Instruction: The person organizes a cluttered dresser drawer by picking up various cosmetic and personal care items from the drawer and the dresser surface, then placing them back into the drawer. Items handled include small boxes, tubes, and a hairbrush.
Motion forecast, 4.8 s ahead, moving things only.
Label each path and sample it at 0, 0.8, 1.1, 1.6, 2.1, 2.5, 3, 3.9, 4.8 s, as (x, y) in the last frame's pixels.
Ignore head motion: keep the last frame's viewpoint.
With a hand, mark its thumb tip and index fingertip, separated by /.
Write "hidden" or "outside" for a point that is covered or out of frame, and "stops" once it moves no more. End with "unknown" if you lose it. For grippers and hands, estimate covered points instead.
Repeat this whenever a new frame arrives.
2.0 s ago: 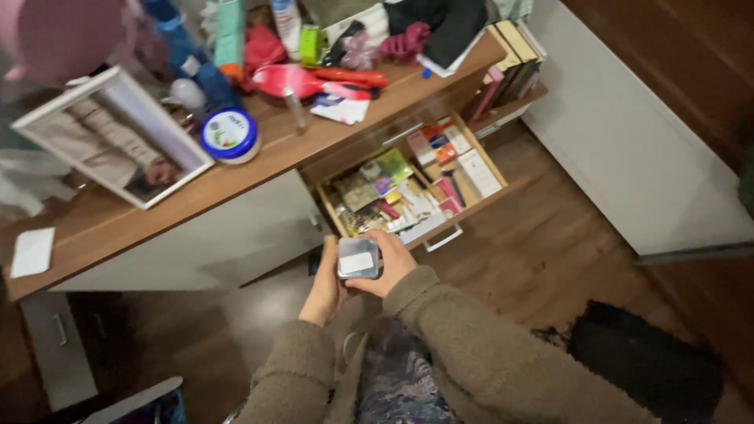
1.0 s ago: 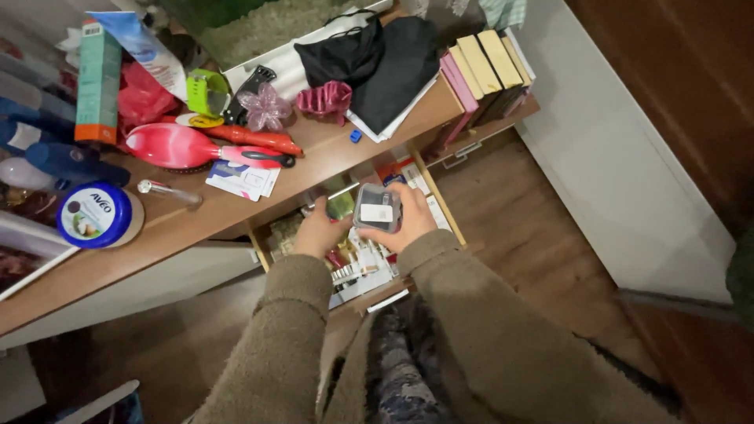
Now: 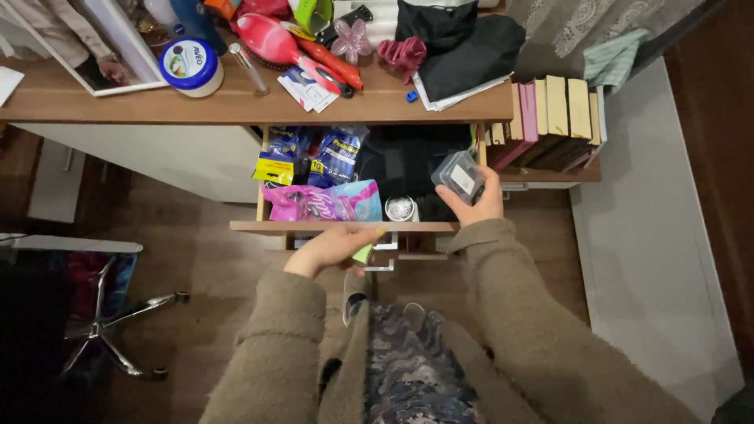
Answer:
small clear plastic box with white label: (458, 178) (448, 179) (466, 169) (447, 208) (446, 166) hidden hidden hidden hidden
small green and pink packet: (363, 253) (412, 206) (411, 207) (411, 207) (411, 207) hidden hidden hidden hidden
wooden drawer with razor packs and black cloth: (368, 200) (369, 191) (369, 191) (369, 191) (374, 168) (369, 139) (353, 116) hidden hidden
white and blue sachets: (309, 88) (309, 88) (309, 88) (309, 88) (309, 88) (309, 88) (309, 88) (309, 88) (322, 123)
left hand: (387, 228)/(380, 240) (414, 200)/(412, 189) (418, 228)/(412, 202) (401, 242)/(400, 186) (387, 202)/(383, 141) (350, 161)/(352, 114) (343, 115)/(348, 113) (318, 106)/(282, 72) (328, 140)/(302, 93)
right hand: (438, 186)/(476, 169) (448, 184)/(450, 175) (456, 177)/(474, 162) (444, 209)/(450, 192) (424, 193)/(457, 134) (393, 158)/(385, 126) (371, 115)/(364, 110) (378, 132)/(372, 125) (323, 120)/(339, 138)

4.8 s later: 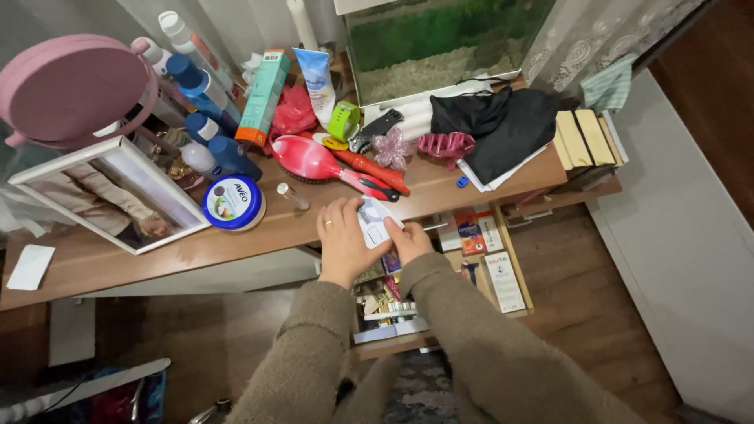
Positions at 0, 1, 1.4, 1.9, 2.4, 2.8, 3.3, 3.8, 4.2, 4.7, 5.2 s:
white and blue sachets: (377, 221) (413, 281) (423, 253) hidden hidden hidden hidden hidden hidden hidden hidden
clear lip gloss tube with silver cap: (293, 197) (293, 197) (293, 197) (293, 197) (294, 202) (291, 227) hidden hidden hidden hidden (481, 282)
left hand: (393, 241)/(359, 202) (421, 276)/(419, 273) (388, 288)/(396, 294) (369, 301)/(371, 297) (268, 293)/(277, 289) (246, 273)/(263, 269) (276, 227)/(290, 261) (359, 238)/(364, 253) (415, 239)/(413, 259) (398, 289)/(393, 293) (405, 335)/(401, 332)
right hand: (381, 221)/(393, 229) (421, 296)/(433, 295) (421, 258)/(427, 273) (362, 266)/(366, 258) (271, 221)/(293, 190) (283, 239)/(296, 233) (335, 266)/(335, 258) (370, 276)/(378, 281) (407, 280)/(414, 280) (491, 278)/(497, 278) (479, 291)/(487, 288)

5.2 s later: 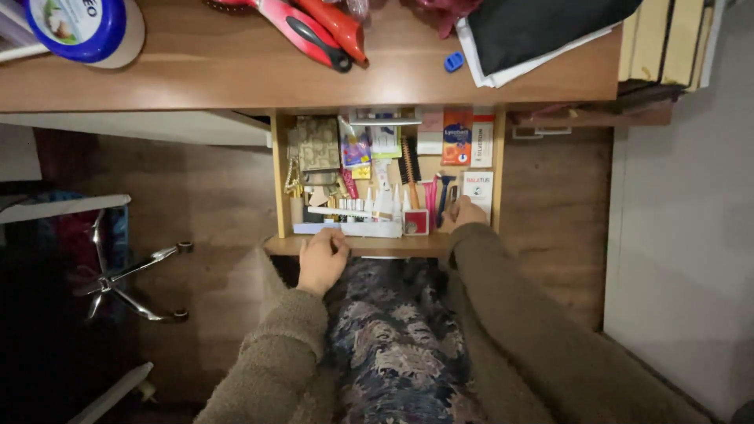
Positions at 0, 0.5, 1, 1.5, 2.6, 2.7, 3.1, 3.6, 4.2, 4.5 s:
pink hairbrush: (265, 7) (265, 7) (265, 7) (265, 7) (265, 7) (265, 7) (265, 7) (265, 7) (228, 47) (246, 43)
red recorder flute: (330, 21) (330, 21) (330, 21) (330, 21) (330, 21) (330, 21) (330, 21) (330, 21) (330, 21) (279, 20)
left hand: (345, 245)/(342, 240) (348, 242)/(343, 240) (230, 162)/(221, 132) (226, 120)/(211, 77) (203, 134)/(206, 101) (209, 133)/(208, 92) (202, 131)/(200, 84) (199, 140)/(185, 119) (201, 65)/(225, 77) (225, 56)/(235, 70)
right hand: (447, 213)/(457, 212) (448, 231)/(454, 228) (319, 156)/(307, 143) (270, 130)/(255, 69) (287, 141)/(279, 88) (286, 139)/(280, 85) (281, 126)/(277, 80) (286, 64)/(282, 15) (255, 92)/(265, 64) (244, 77)/(254, 62)

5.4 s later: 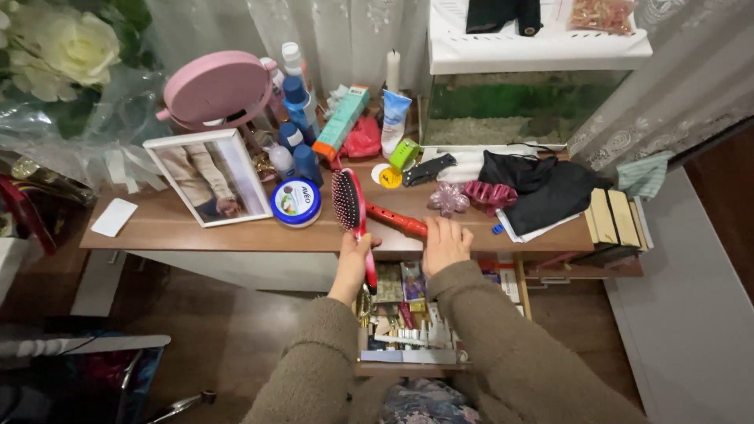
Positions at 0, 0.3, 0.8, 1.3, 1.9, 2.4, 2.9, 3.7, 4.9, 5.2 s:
pink hairbrush: (357, 226) (351, 251) (359, 319) (365, 317) (376, 322) (413, 315) (478, 312) (483, 311) (482, 296) (479, 297)
red recorder flute: (398, 221) (409, 245) (431, 326) (401, 315) (406, 310) (428, 304) (428, 304) (419, 309) (413, 320) (410, 334)
left hand: (366, 235)/(365, 231) (368, 254)/(352, 239) (372, 314)/(375, 323) (377, 318)/(379, 324) (387, 327)/(387, 337) (423, 316)/(425, 336) (449, 320)/(449, 321) (438, 321)/(432, 305) (451, 334)/(441, 318) (444, 339)/(436, 322)
right hand: (428, 247)/(425, 218) (448, 277)/(445, 253) (466, 354)/(467, 336) (445, 344)/(429, 314) (434, 322)/(428, 314) (420, 347)/(423, 348) (474, 334)/(477, 330) (485, 337)/(488, 326) (488, 324)/(491, 315) (487, 328)/(491, 318)

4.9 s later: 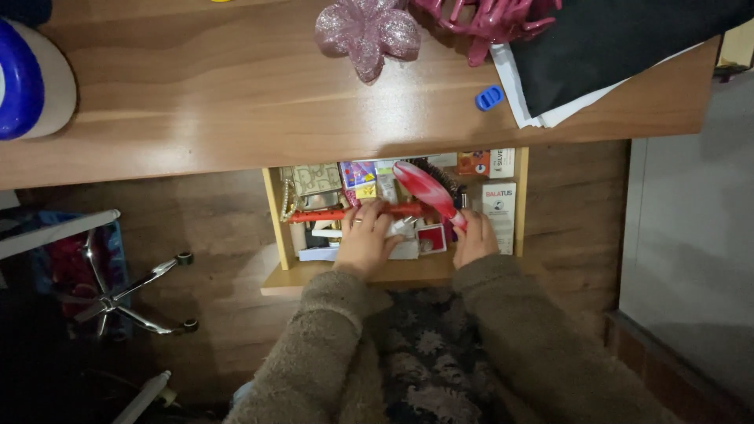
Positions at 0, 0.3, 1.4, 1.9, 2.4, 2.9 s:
pink hairbrush: (445, 205) (442, 203) (390, 217) (390, 217) (390, 217) hidden
red recorder flute: (358, 213) (357, 227) (367, 226) (373, 223) (345, 215) (345, 215)
left hand: (404, 239)/(392, 218) (395, 243)/(386, 219) (340, 251)/(332, 231) (342, 249)/(337, 241) (298, 246)/(265, 216) (181, 203)/(134, 163)
right hand: (456, 225)/(462, 211) (456, 227)/(462, 212) (426, 240)/(429, 223) (429, 235)/(429, 223) (377, 218)/(367, 204) (231, 143)/(227, 98)

